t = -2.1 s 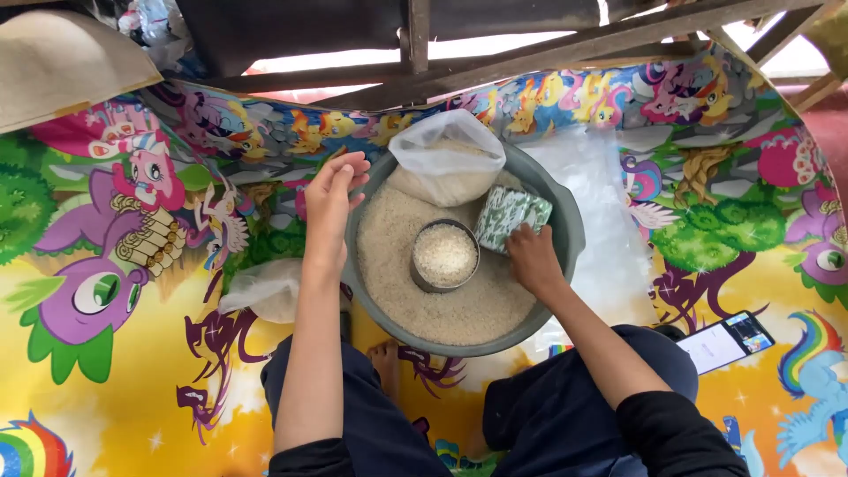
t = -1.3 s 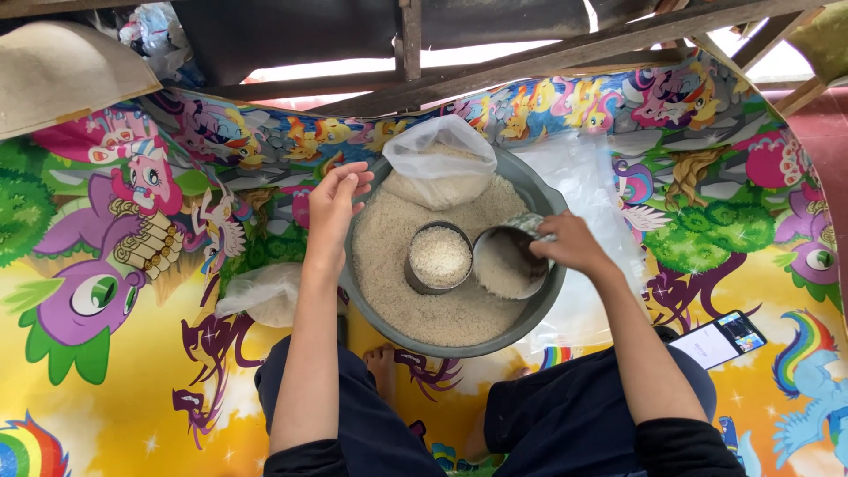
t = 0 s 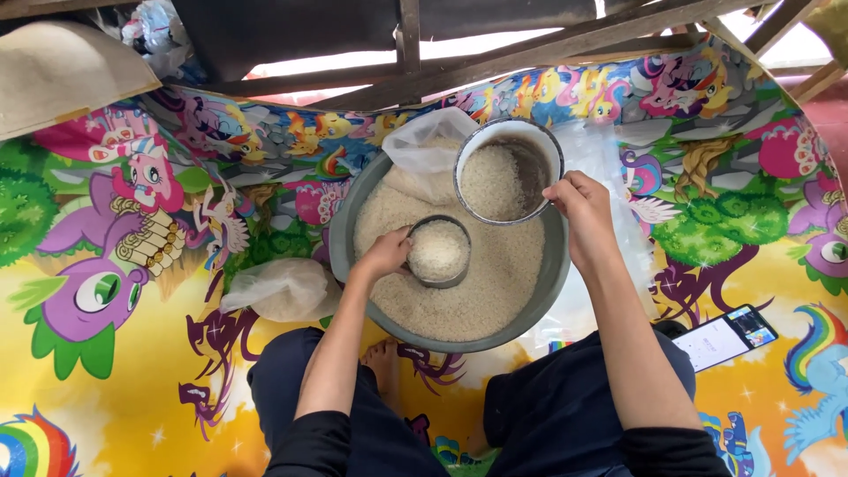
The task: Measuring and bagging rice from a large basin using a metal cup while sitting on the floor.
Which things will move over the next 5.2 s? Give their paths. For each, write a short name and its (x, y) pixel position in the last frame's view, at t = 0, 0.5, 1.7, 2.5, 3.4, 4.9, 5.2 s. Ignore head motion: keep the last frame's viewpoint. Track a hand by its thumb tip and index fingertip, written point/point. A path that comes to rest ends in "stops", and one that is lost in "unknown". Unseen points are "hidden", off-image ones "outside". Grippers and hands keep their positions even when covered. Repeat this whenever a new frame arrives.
green and white marbled enamel mug: (509, 171) (484, 170) (457, 145) (451, 120) stops
left hand: (408, 240)/(414, 226) (406, 254)/(412, 242) (413, 137)/(436, 154) (406, 132)/(403, 107) (404, 135)/(400, 100) stops
right hand: (542, 189)/(565, 204) (520, 185)/(541, 198) (512, 139)/(489, 151) (510, 142)/(500, 121) (510, 148)/(508, 117) stops

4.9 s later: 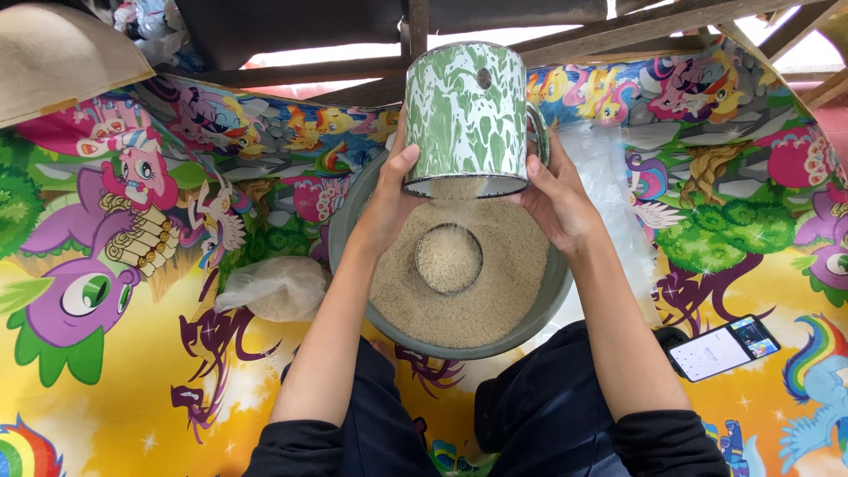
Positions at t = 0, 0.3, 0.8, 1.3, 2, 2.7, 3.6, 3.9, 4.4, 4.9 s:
green and white marbled enamel mug: (465, 121) (466, 120) (468, 120) (472, 119) (487, 123) (494, 130) (472, 148) (459, 153) (449, 155) (464, 165)
left hand: (418, 141)/(412, 98) (417, 143)/(410, 100) (419, 146)/(411, 102) (424, 145)/(415, 101) (438, 153)/(425, 105) (447, 164)/(433, 113) (426, 182)/(412, 130) (410, 191)/(399, 137) (401, 192)/(389, 139) (418, 203)/(403, 148)
right hand: (529, 155)/(526, 118) (526, 157)/(524, 117) (528, 158)/(525, 114) (533, 156)/(534, 109) (550, 164)/(546, 119) (561, 171)/(558, 124) (538, 185)/(533, 133) (523, 187)/(521, 133) (513, 186)/(511, 132) (526, 194)/(525, 133)

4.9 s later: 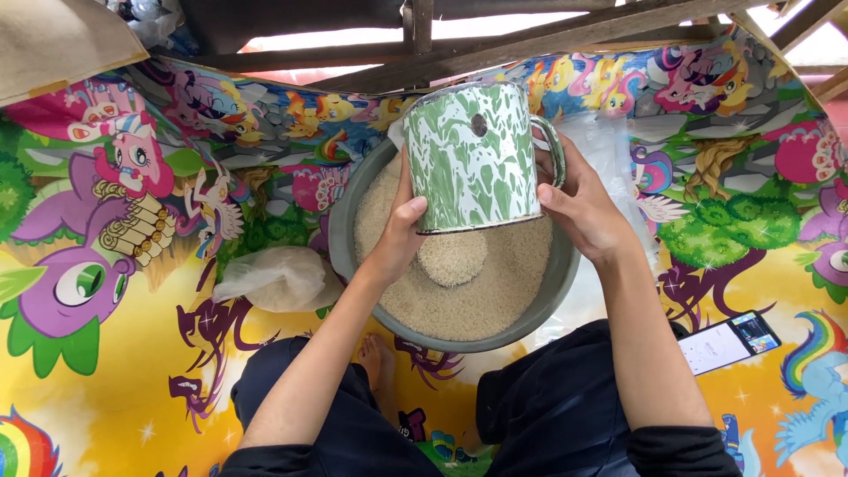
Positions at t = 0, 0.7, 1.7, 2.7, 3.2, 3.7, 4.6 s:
green and white marbled enamel mug: (472, 158) (474, 170) (455, 151) (468, 172) (488, 170) (537, 159) (635, 327)
left hand: (423, 195)/(408, 138) (426, 207)/(408, 143) (409, 188)/(398, 128) (421, 186)/(407, 121) (446, 208)/(438, 115) (440, 194)/(456, 116) (375, 190)/(388, 142)
right hand: (536, 189)/(536, 126) (533, 201)/(531, 134) (509, 185)/(514, 123) (514, 211)/(528, 126) (524, 220)/(562, 196) (581, 206)/(603, 208) (696, 345)/(688, 347)

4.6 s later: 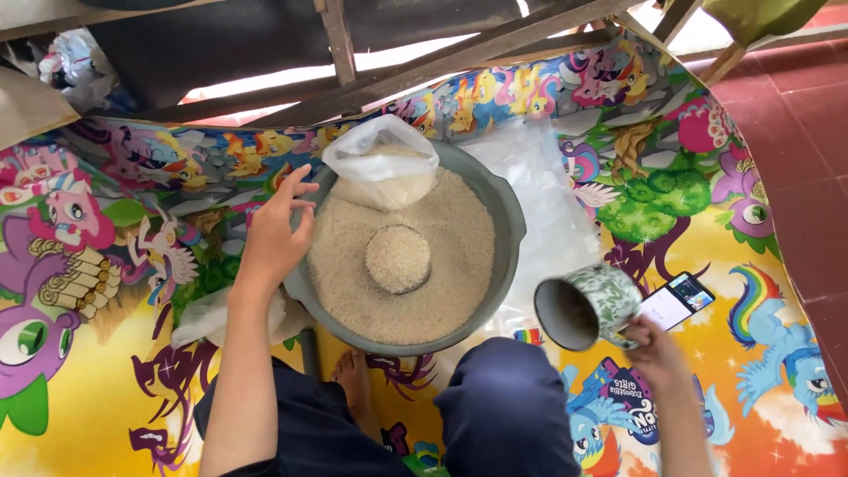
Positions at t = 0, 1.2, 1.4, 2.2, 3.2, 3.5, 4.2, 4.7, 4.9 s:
green and white marbled enamel mug: (587, 306) (532, 322) stops
dark gray leveling pipe: (310, 354) (310, 354) (310, 354) (310, 354) (276, 451) outside (361, 216) stops
left hand: (306, 212)/(311, 166) (354, 341)/(361, 343) (242, 312)/(256, 302) (284, 435)/(293, 439) (320, 472)/(322, 476) outside (280, 249)/(293, 214) (318, 253)/(317, 229) (318, 249)/(317, 226)
right hand: (642, 313)/(635, 316) (587, 374)/(578, 370) (598, 388)/(587, 388) (582, 311)/(587, 313) (547, 310)/(543, 309) (558, 261)/(547, 258) (443, 205)/(441, 169) (434, 216)/(426, 186) (433, 221)/(425, 198)

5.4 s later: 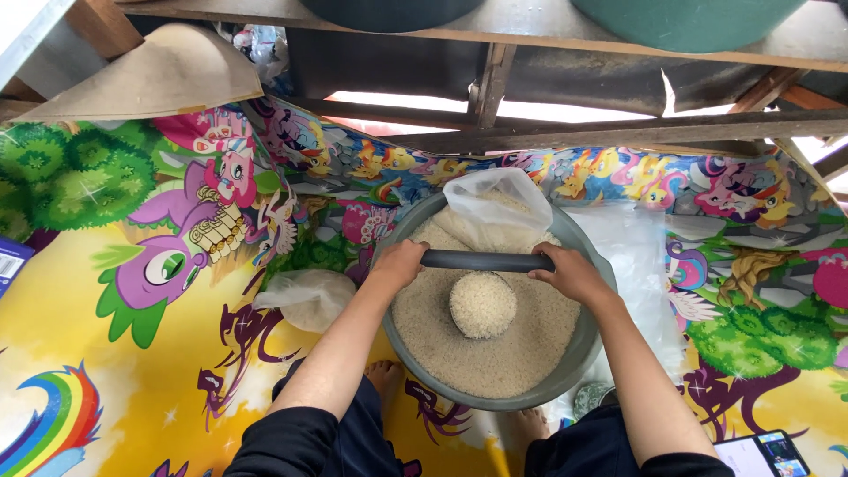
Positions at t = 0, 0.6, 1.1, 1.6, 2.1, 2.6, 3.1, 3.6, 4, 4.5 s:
dark gray leveling pipe: (485, 261) (484, 267) (484, 270) (485, 273) (485, 275) (486, 277) (485, 280) stops
left hand: (420, 266)/(424, 249) (421, 272)/(427, 253) (420, 273)/(425, 255) (420, 275)/(424, 257) (420, 276)/(425, 258) (419, 280)/(425, 261) (419, 281)/(424, 264) (419, 286)/(424, 266) stops
right hand: (533, 274)/(533, 255) (529, 281)/(528, 256) (529, 284)/(528, 258) (531, 285)/(529, 260) (531, 289)/(528, 263) (531, 291)/(528, 266) (531, 295)/(528, 270) (530, 298)/(529, 272) stops

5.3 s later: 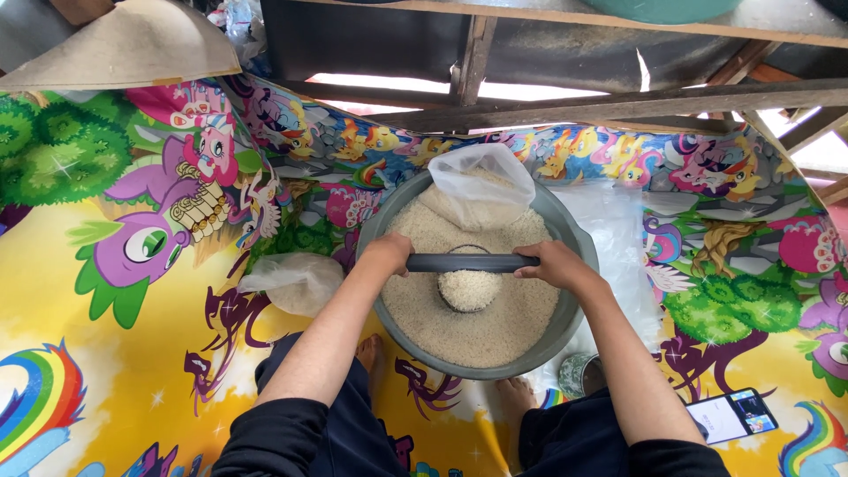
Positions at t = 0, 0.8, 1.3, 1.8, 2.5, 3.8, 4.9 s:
right hand: (514, 277)/(510, 252) (513, 282)/(512, 256) (513, 285)/(512, 260) (515, 288)/(512, 264) (512, 288)/(509, 266) (515, 292)/(511, 270) (516, 296)/(512, 277)

